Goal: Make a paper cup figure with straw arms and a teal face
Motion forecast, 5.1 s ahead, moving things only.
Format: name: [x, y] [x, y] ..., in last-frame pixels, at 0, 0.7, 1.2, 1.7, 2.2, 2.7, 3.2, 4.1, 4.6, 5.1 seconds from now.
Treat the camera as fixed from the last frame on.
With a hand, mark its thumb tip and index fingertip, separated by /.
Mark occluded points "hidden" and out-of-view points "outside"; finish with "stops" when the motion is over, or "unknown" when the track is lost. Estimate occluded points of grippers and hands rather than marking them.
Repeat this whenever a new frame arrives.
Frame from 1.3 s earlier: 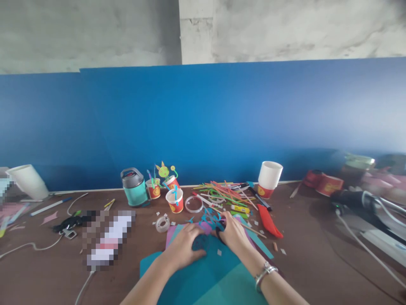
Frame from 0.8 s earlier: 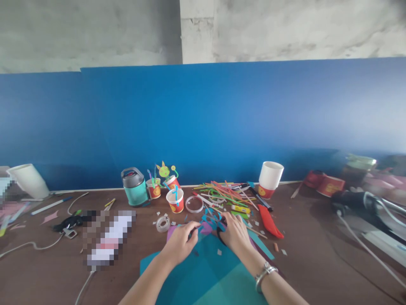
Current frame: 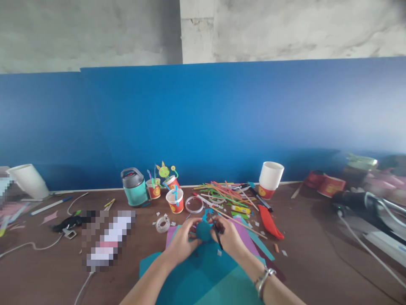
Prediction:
black-handled scissors: [217, 232] [221, 229] [220, 229] [216, 239] [227, 220] [225, 221] [224, 219] [228, 222] stops
teal paper face circle: [204, 230] [208, 223] [208, 223] [200, 234] [203, 231] stops
left hand: [197, 243]/[202, 222] [194, 241]/[202, 225] [196, 244]/[206, 231] [189, 236]/[196, 229] [191, 236]/[199, 228] [194, 238]/[202, 229] [196, 252]/[198, 245] [189, 242]/[190, 241] [190, 235]/[188, 232] [192, 242]/[192, 236]
right hand: [211, 231]/[209, 225] [215, 225]/[214, 219] [216, 227]/[212, 219] [215, 245]/[205, 233] [229, 226]/[223, 214] [227, 223]/[225, 210] [226, 225]/[225, 218] [208, 234]/[202, 227] stops

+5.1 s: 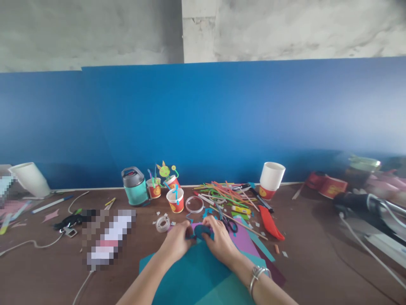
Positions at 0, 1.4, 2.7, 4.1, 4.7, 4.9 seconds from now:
teal paper face circle: [202, 230] [205, 234] [204, 247] stops
left hand: [192, 241]/[192, 236] [194, 224]/[194, 217] [198, 233]/[197, 233] [174, 208]/[175, 206] [177, 228]/[183, 225] [175, 228]/[183, 223]
right hand: [207, 234]/[203, 227] [208, 231]/[202, 225] [204, 264]/[202, 240] [227, 224]/[226, 220] [229, 219]/[225, 212] [228, 220]/[224, 213]

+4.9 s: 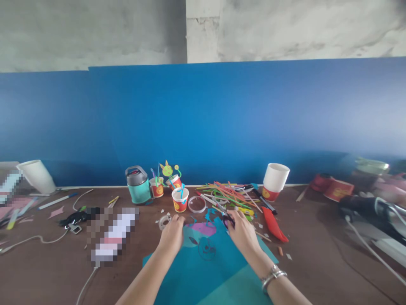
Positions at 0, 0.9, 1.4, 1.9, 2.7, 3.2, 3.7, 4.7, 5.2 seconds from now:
teal paper face circle: [207, 248] [207, 248] [207, 248] [205, 245] [206, 234] [204, 243] hidden [182, 232] [189, 240]
left hand: [177, 227]/[185, 223] [184, 230]/[189, 229] [191, 245]/[192, 242] [191, 245]/[193, 241] [198, 225]/[200, 228] [211, 231]/[212, 227] unknown
right hand: [230, 221]/[226, 213] [207, 245]/[201, 235] [210, 247]/[205, 240] [210, 246]/[202, 238] [211, 230]/[208, 224] [208, 233]/[202, 227] [218, 224]/[213, 223] [230, 224]/[221, 221] [287, 175]/[277, 173]

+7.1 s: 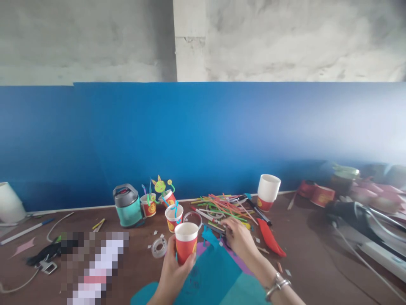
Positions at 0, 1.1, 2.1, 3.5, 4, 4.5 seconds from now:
black-handled scissors: [225, 235] [220, 248] hidden [218, 263] [218, 267] [220, 260]
left hand: [195, 250]/[186, 237] [183, 242]/[184, 233] [190, 247]/[182, 233] [187, 248]/[188, 257] [188, 249]/[188, 258] [189, 250]/[191, 259]
right hand: [227, 230]/[217, 227] [219, 242]/[211, 224] unknown

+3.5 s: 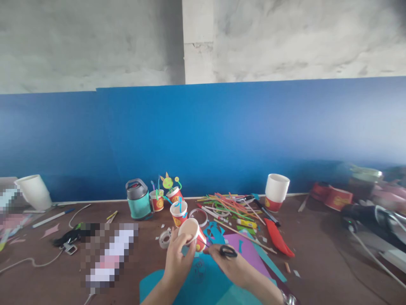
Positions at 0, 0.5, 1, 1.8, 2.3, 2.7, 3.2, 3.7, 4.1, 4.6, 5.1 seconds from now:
black-handled scissors: [222, 251] [222, 254] [224, 249] [222, 251] [217, 266] [223, 258] [219, 257] stops
red paper cup: [193, 236] [193, 237] [192, 236] [193, 237] [191, 237] [191, 236] [195, 245] [198, 246] [206, 253] [210, 263] [210, 263]
pale beige straw: [246, 236] [246, 236] [246, 236] [246, 236] [246, 236] [246, 236] [237, 232] [237, 229] [234, 221] [222, 230] [220, 232]
left hand: [193, 239]/[193, 249] [193, 241]/[193, 250] [194, 242]/[196, 251] [194, 242]/[196, 253] [195, 241]/[193, 249] [198, 241]/[189, 227] [199, 243]/[197, 230] [206, 257]/[200, 234] [206, 263]/[205, 237] [208, 267]/[212, 244] [207, 262]/[212, 246]
right hand: [209, 247]/[204, 259] [209, 246]/[204, 258] [211, 245]/[205, 262] [210, 247]/[206, 264] [212, 249]/[206, 241] [211, 254]/[204, 246] [241, 237]/[234, 229] [240, 229]/[235, 230] [231, 222]/[228, 227] [221, 230]/[219, 240] [218, 234]/[217, 241]

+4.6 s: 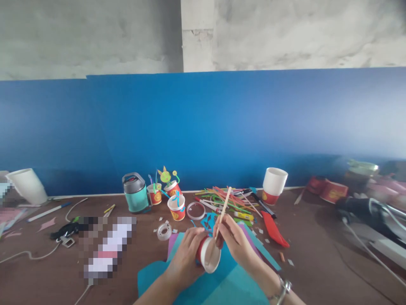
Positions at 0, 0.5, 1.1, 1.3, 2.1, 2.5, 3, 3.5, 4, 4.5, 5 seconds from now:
red paper cup: [207, 254] [207, 254] [204, 248] [201, 237] [199, 244] [202, 239] [194, 234] [193, 235] [193, 237] [195, 237] [200, 239]
pale beige straw: [220, 224] [218, 226] [221, 229] [229, 223] [228, 236] [202, 251] [225, 237] [227, 240] [225, 239] [224, 248] [220, 247]
left hand: [205, 258]/[210, 236] [205, 253]/[209, 238] [202, 250]/[202, 233] [204, 243]/[197, 227] [200, 238]/[193, 221] [213, 255]/[206, 228] [194, 242]/[194, 220] [196, 242]/[194, 222] [191, 232]/[196, 226] [192, 233]/[195, 221] [209, 251]/[191, 213]
right hand: [218, 223]/[217, 232] [215, 226]/[215, 233] [216, 229]/[215, 239] [228, 217]/[223, 221] [225, 225]/[219, 225] [207, 244]/[210, 259] [213, 233]/[207, 233] [212, 236]/[204, 234] [211, 238]/[205, 236] [209, 236]/[206, 246] [210, 240]/[212, 235]

